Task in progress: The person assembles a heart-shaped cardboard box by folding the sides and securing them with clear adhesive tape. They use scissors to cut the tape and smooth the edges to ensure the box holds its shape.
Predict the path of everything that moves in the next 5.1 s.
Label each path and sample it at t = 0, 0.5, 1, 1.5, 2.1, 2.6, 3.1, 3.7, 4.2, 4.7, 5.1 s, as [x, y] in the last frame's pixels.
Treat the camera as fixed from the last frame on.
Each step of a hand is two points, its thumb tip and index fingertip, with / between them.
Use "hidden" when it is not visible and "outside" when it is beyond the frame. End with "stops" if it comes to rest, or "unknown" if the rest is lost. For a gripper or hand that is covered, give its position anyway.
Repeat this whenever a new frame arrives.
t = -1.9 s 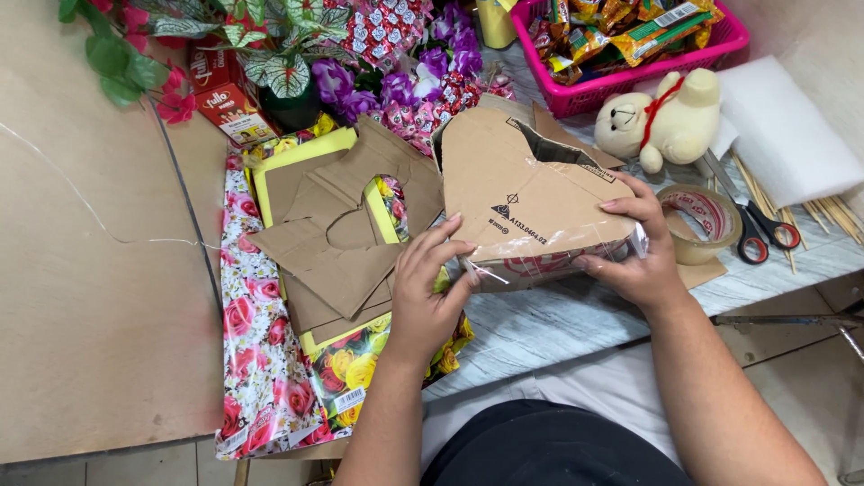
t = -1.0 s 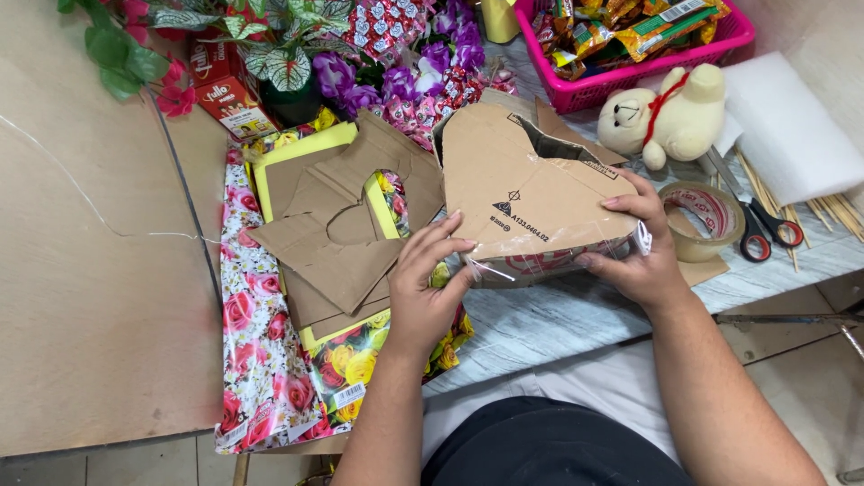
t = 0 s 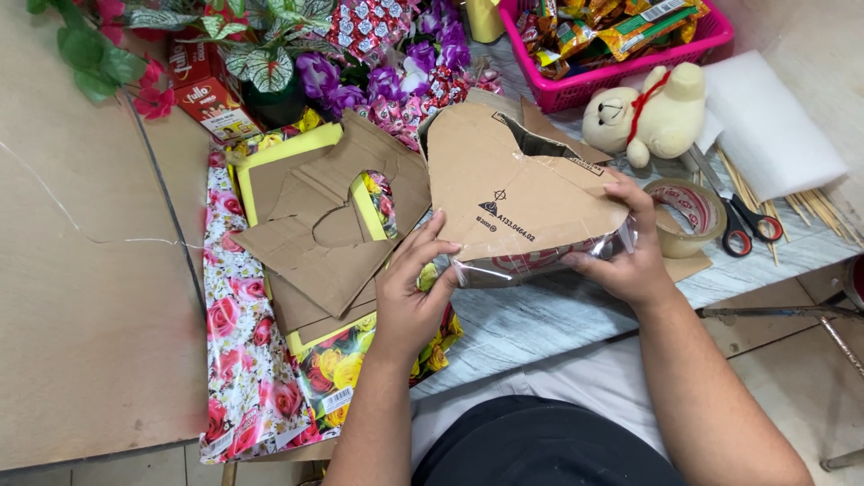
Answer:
left hand: [465, 264]/[459, 246] [461, 265]/[457, 248] [460, 264]/[455, 244] [461, 265]/[456, 246] [462, 265]/[459, 247] [460, 263]/[458, 246] [459, 261]/[458, 239] [459, 260]/[460, 237] [462, 262]/[453, 230] [465, 267]/[452, 233] [468, 262]/[451, 219]
right hand: [563, 257]/[607, 190] [559, 257]/[596, 200] [557, 257]/[593, 199] [558, 258]/[593, 201] [558, 259]/[595, 200] [559, 258]/[596, 197] [556, 255]/[596, 188] [561, 256]/[604, 179] [561, 257]/[603, 183] [563, 259]/[604, 185] [565, 258]/[611, 178]

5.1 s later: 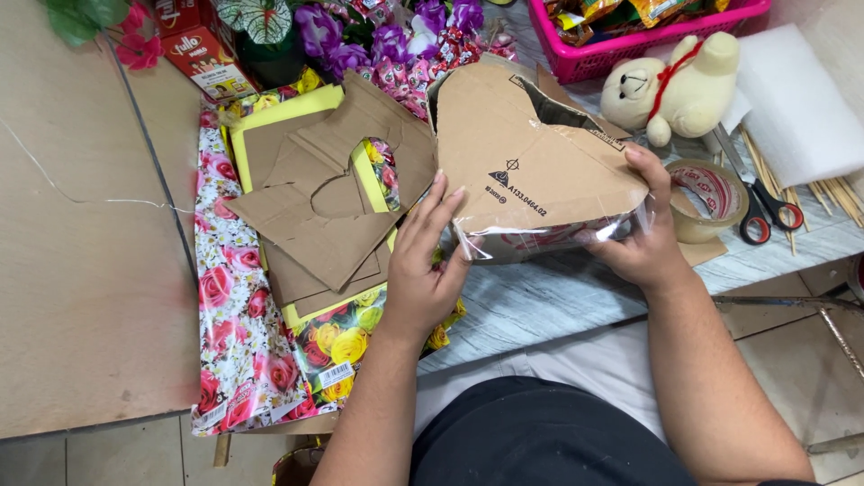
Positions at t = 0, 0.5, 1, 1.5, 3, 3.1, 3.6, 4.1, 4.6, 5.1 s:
left hand: [479, 238]/[463, 191] [475, 240]/[452, 183] [479, 241]/[465, 190] [474, 238]/[469, 200] [475, 235]/[469, 205] [475, 235]/[469, 205] [486, 239]/[470, 203] [531, 245]/[470, 202] [540, 240]/[470, 207] [537, 239]/[470, 207]
right hand: [579, 239]/[636, 153] [577, 237]/[632, 153] [577, 238]/[622, 166] [575, 239]/[621, 172] [584, 230]/[614, 170] [585, 231]/[615, 168] [588, 226]/[616, 169] [573, 234]/[622, 174] stops

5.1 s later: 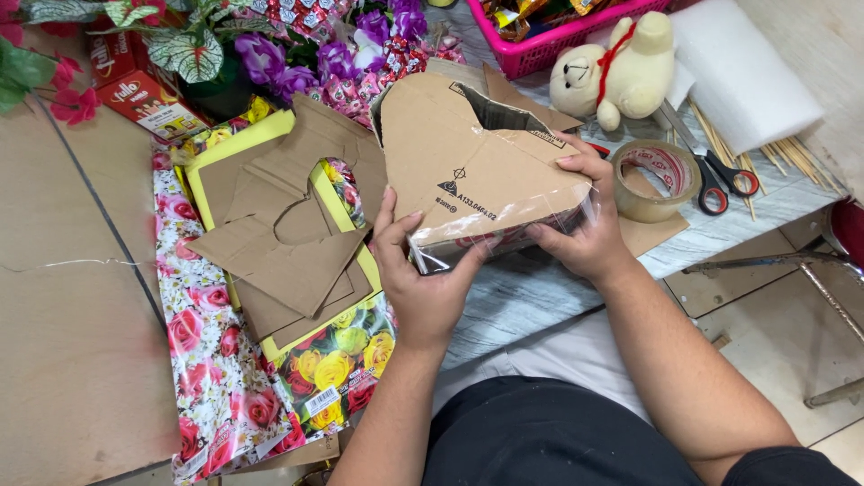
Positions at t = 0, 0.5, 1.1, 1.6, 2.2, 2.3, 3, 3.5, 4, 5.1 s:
left hand: [489, 243]/[418, 221] [488, 246]/[416, 209] [483, 243]/[418, 208] [478, 244]/[413, 201] [473, 241]/[409, 194] [471, 241]/[409, 194] [466, 240]/[399, 193] [463, 241]/[397, 195] [463, 240]/[400, 197] [456, 240]/[414, 205]
right hand: [525, 228]/[565, 165] [525, 230]/[570, 158] [523, 228]/[569, 157] [525, 226]/[572, 152] [530, 226]/[575, 148] [531, 226]/[577, 143] [527, 224]/[591, 120] [527, 226]/[581, 126] [525, 228]/[574, 127] [551, 211]/[564, 154]

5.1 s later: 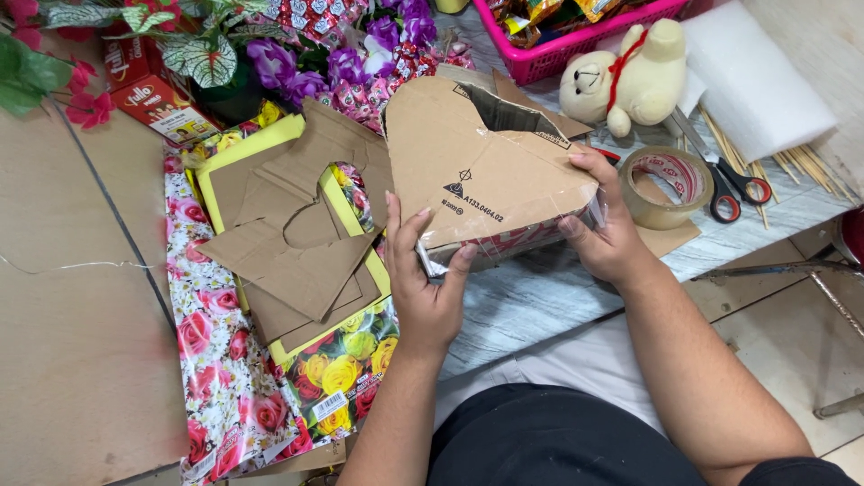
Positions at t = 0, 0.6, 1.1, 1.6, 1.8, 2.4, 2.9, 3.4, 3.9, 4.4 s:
left hand: [468, 245]/[426, 210] [470, 246]/[422, 207] [469, 247]/[421, 210] [467, 249]/[428, 222] [467, 248]/[428, 224] [488, 249]/[428, 221] [498, 244]/[426, 211] [489, 245]/[419, 201] [440, 277]/[429, 214] [440, 223]/[438, 219]
right hand: [563, 218]/[576, 161] [560, 220]/[584, 144] [560, 219]/[586, 139] [560, 219]/[580, 142] [562, 221]/[579, 144] [557, 222]/[577, 147] [535, 230]/[577, 144] [532, 232]/[573, 139] [572, 266]/[574, 150] [583, 165]/[567, 153]

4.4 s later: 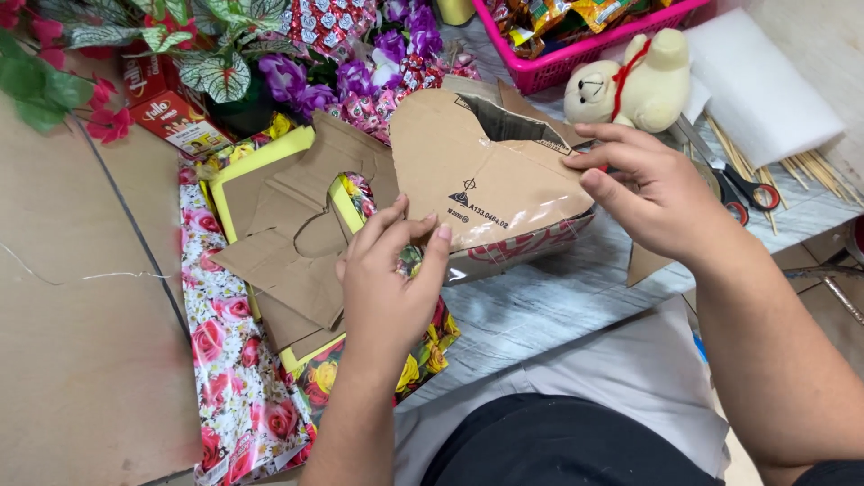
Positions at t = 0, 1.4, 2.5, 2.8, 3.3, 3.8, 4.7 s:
heart-shaped cardboard box: [489, 181] [478, 151] [476, 155] [472, 155] [472, 158] [470, 157] [493, 174]
left hand: [445, 234]/[443, 229] [455, 226]/[437, 202] [438, 228]/[435, 203] [418, 228]/[430, 204] [450, 275]/[432, 224] [447, 268]/[402, 234] [444, 268]/[419, 219]
right hand: [586, 175]/[569, 164] [470, 201]/[451, 125] [474, 205]/[459, 130] [473, 204]/[461, 131] [481, 205]/[459, 134] [482, 204]/[458, 130] [478, 195]/[459, 125]

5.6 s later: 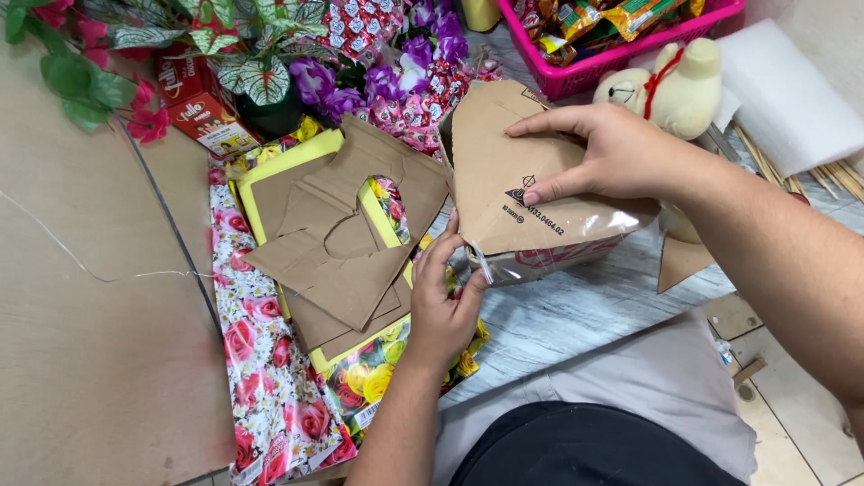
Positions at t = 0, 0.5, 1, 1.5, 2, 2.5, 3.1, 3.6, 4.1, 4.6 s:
left hand: [485, 271]/[466, 237] [487, 271]/[455, 239] [485, 269]/[456, 233] [485, 268]/[457, 231] [556, 269]/[451, 219] [563, 261]/[451, 221] [559, 262]/[452, 225] [558, 264]/[451, 223] stops

